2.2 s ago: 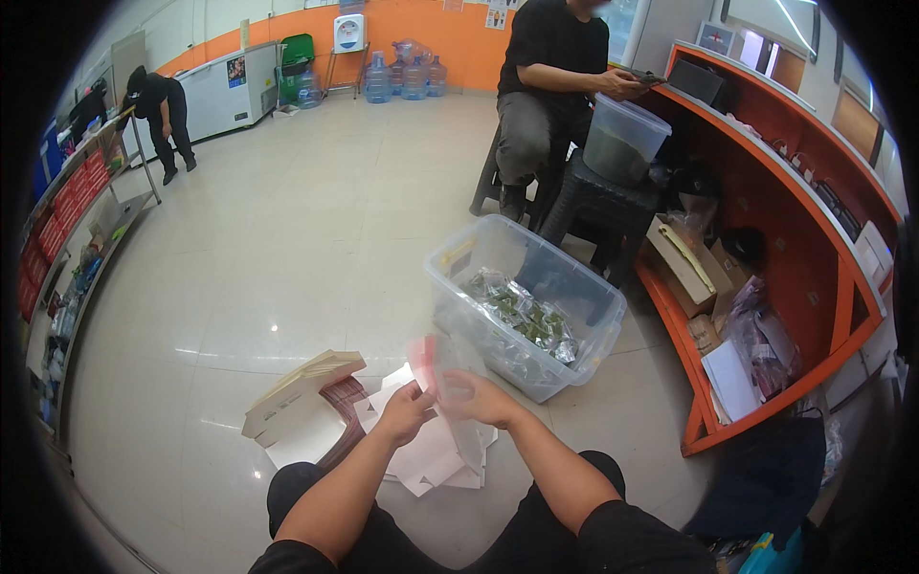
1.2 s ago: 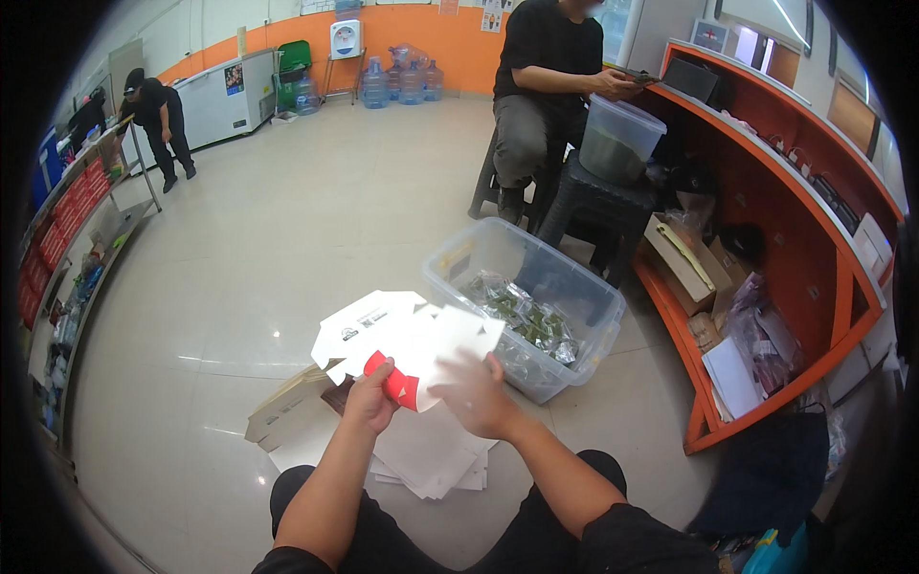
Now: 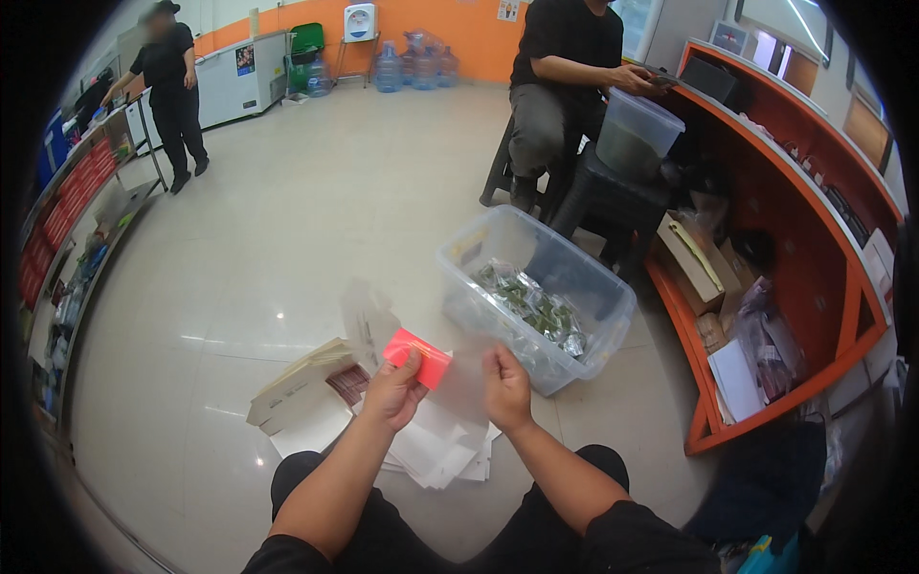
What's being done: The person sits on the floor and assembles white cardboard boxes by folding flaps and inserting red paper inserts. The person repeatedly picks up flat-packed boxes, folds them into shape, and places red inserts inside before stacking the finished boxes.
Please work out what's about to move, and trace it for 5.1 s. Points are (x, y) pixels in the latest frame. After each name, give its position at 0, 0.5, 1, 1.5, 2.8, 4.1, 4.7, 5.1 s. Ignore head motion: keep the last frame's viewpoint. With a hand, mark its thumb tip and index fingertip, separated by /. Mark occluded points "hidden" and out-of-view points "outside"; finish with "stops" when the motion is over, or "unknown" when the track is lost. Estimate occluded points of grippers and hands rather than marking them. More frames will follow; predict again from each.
red and white cardboard box: (416, 359) (400, 350) (398, 345) (408, 347) (453, 388) (459, 406) (348, 392) (286, 408)
red and white cardboard box: (438, 442) (438, 442) (438, 442) (438, 442) (438, 442) (438, 442) (438, 442) (391, 408)
left hand: (411, 350)/(423, 348) (393, 346)/(419, 344) (398, 346)/(421, 345) (424, 357)/(442, 354) (441, 397)/(435, 376) (445, 425)/(453, 403) (397, 420)/(392, 405) (321, 401)/(306, 403)
right hand: (481, 362)/(469, 352) (436, 395)/(429, 367) (437, 395)/(432, 369) (449, 385)/(451, 360) (461, 381)/(472, 364) (467, 401)/(462, 390) (421, 399)/(428, 391) (388, 470)/(391, 444)

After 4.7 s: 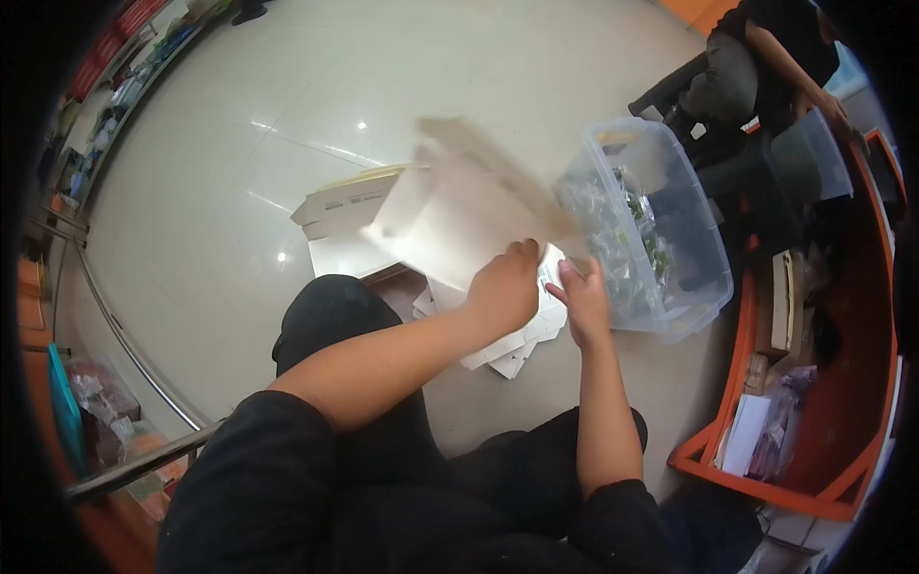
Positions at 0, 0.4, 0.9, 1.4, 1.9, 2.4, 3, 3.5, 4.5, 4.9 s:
red and white cardboard box: (467, 215) (351, 210) (405, 208) (363, 223) stops
red and white cardboard box: (510, 333) (488, 260) (569, 271) (663, 279) (670, 196) (631, 168) (569, 217) (576, 188) (561, 174) (558, 171)
left hand: (523, 281)/(523, 258) (403, 214)/(381, 211) (488, 206)/(449, 216) (685, 272)/(613, 247) (690, 232)/(664, 238) (612, 204)/(618, 214) (559, 256)/(533, 236) (593, 226)/(571, 192) (581, 201)/(562, 182) (579, 197)/(561, 180)
right hand: (567, 267)/(570, 259) (449, 333)/(465, 300) (558, 339)/(554, 335) (687, 318)/(680, 308) (723, 284)/(711, 260) (700, 232)/(665, 213) (606, 236)/(596, 239) (603, 217)/(613, 196) (601, 184)/(612, 181) (596, 183)/(597, 176)

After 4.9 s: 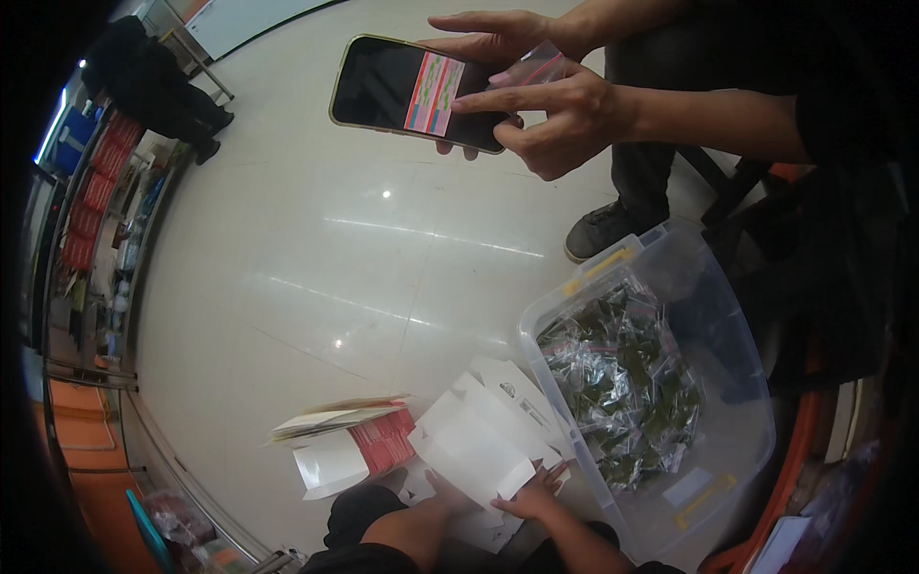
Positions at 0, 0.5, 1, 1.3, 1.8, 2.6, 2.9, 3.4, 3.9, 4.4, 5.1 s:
red and white cardboard box: (482, 435) (478, 432) (476, 428) (474, 429) (466, 436) (475, 445) (474, 443) (470, 446) (463, 455) (473, 489) outside
left hand: (483, 504)/(474, 466) (476, 507)/(464, 466) (477, 505)/(463, 463) (472, 508)/(460, 465) (465, 515)/(452, 470) unknown
right hand: (493, 506)/(521, 461) (482, 502)/(504, 467) (482, 491)/(522, 457) (481, 493)/(524, 460) (472, 498)/(517, 464) (481, 505)/(520, 471) (477, 507)/(521, 472) (476, 506)/(515, 473) (467, 519)/(506, 486) (487, 536)/(519, 512) outside

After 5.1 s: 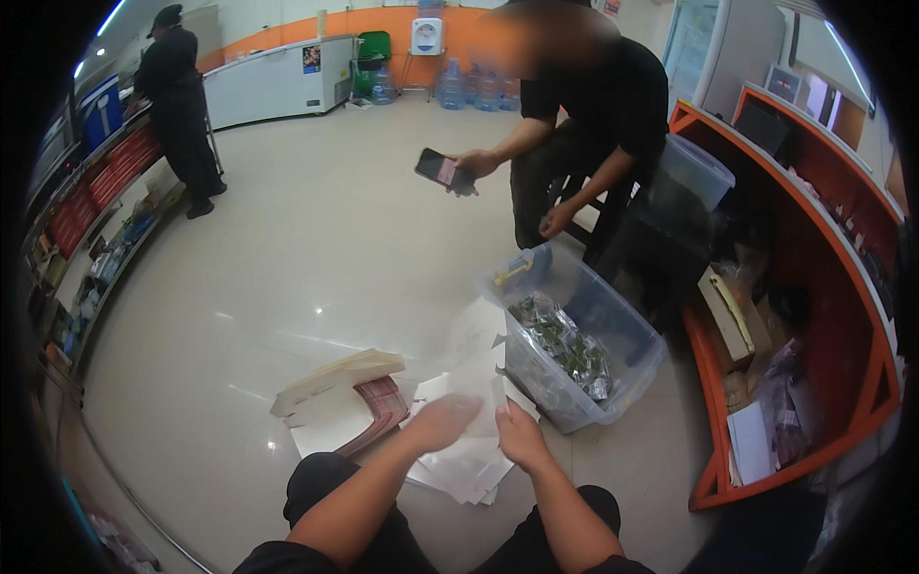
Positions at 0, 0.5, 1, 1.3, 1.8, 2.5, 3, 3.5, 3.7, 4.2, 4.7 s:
red and white cardboard box: (471, 373) (407, 460) (385, 433) (359, 391) (373, 417) (416, 422) (461, 470) (448, 463) (440, 464) (458, 443) (460, 455)
left hand: (472, 415)/(463, 416) (447, 477)/(452, 463) (414, 453)/(418, 441) (400, 429)/(406, 422) (401, 415)/(411, 410) (445, 432)/(458, 426) (461, 467)/(468, 452) (443, 457)/(448, 426) (440, 459)/(444, 425) (448, 467)/(439, 439) (451, 476)/(456, 451)
right hand: (498, 415)/(492, 406) (451, 480)/(453, 452) (430, 456)/(427, 450) (433, 434)/(422, 428) (422, 466)/(418, 447) (467, 457)/(462, 432) (486, 431)/(480, 418) (466, 447)/(480, 433) (457, 466)/(466, 446) (481, 424)/(501, 423) (474, 438)/(488, 430)

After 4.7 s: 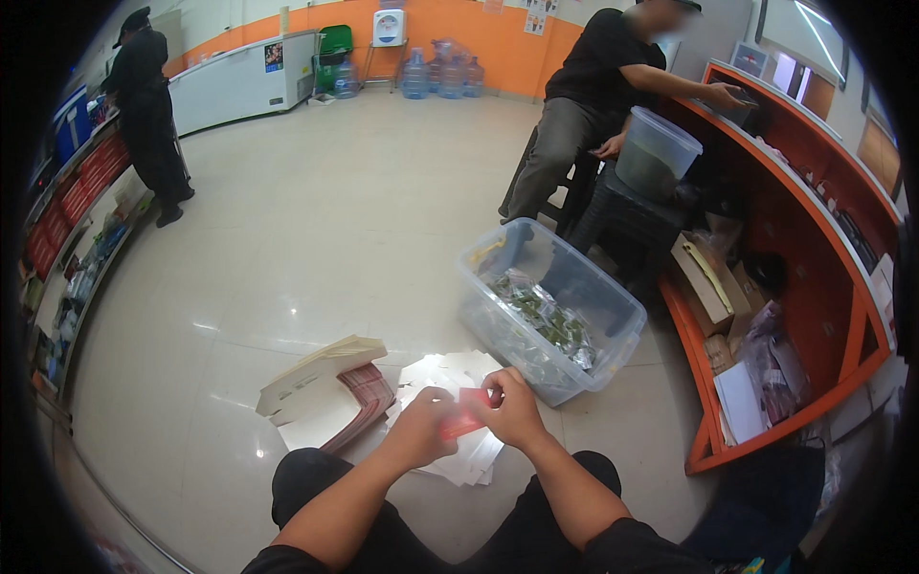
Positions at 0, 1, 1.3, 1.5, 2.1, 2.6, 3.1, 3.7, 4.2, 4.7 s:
red and white cardboard box: (464, 410) (394, 398) (321, 426) (298, 420) (320, 396) (339, 390) stops
red and white cardboard box: (452, 430) (452, 430) (452, 430) (452, 430) (449, 408) (457, 409) (471, 385) (456, 318) (451, 338) (425, 334)
left hand: (453, 443)/(455, 416) (434, 435)/(434, 415) (371, 410)/(365, 398) (335, 412)/(330, 409) (371, 379)/(347, 381) (403, 373)/(376, 370) (486, 423)/(463, 404) (468, 367)/(478, 355) (445, 348)/(454, 339) (432, 351)/(450, 345)
right hand: (472, 400)/(486, 389) (452, 410)/(449, 395) (440, 424)/(447, 410) (448, 437)/(458, 422) (478, 415)/(488, 416) (481, 425)/(491, 428) (494, 399)/(497, 399) (485, 369)/(477, 355) (469, 394)/(467, 372) (466, 394)/(468, 373)

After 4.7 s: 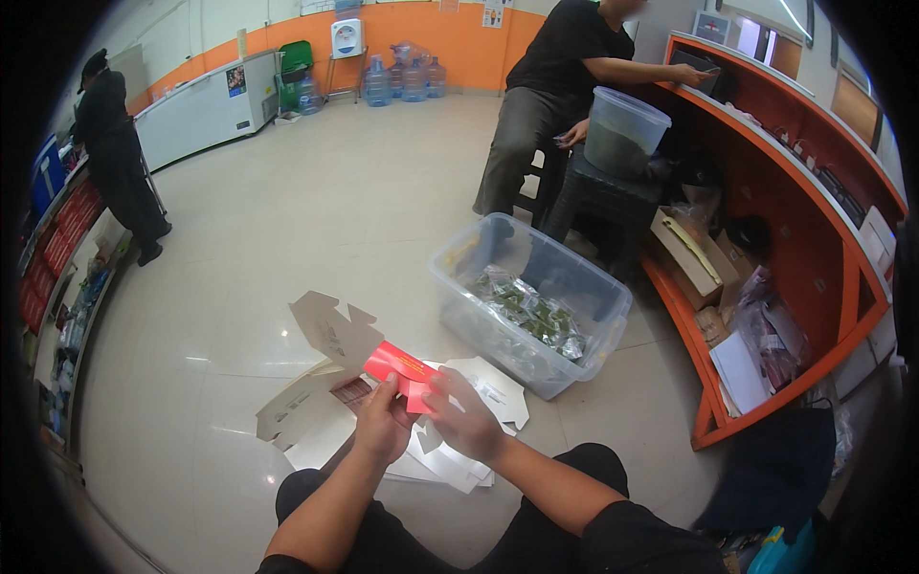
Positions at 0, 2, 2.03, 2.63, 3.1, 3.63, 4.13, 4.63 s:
red and white cardboard box: (381, 359) (435, 409) (413, 423) (312, 429) (296, 429) (315, 413) (317, 427) (317, 427)
red and white cardboard box: (459, 430) (459, 430) (459, 430) (459, 430) (459, 430) (459, 430) (457, 422) (443, 398)
left hand: (388, 376)/(409, 367) (426, 439)/(436, 417) (421, 441)/(431, 422) (366, 429)/(360, 422) (340, 409)/(329, 409) (371, 402)/(339, 397) (439, 427)/(419, 405) (464, 423)/(462, 409)
right hand: (427, 417)/(426, 397) (443, 412)/(441, 396) (437, 416)/(434, 401) (423, 422)/(423, 411) (434, 442)/(438, 429) (456, 473)/(459, 432) (461, 464)/(457, 464) (480, 394)/(506, 360)

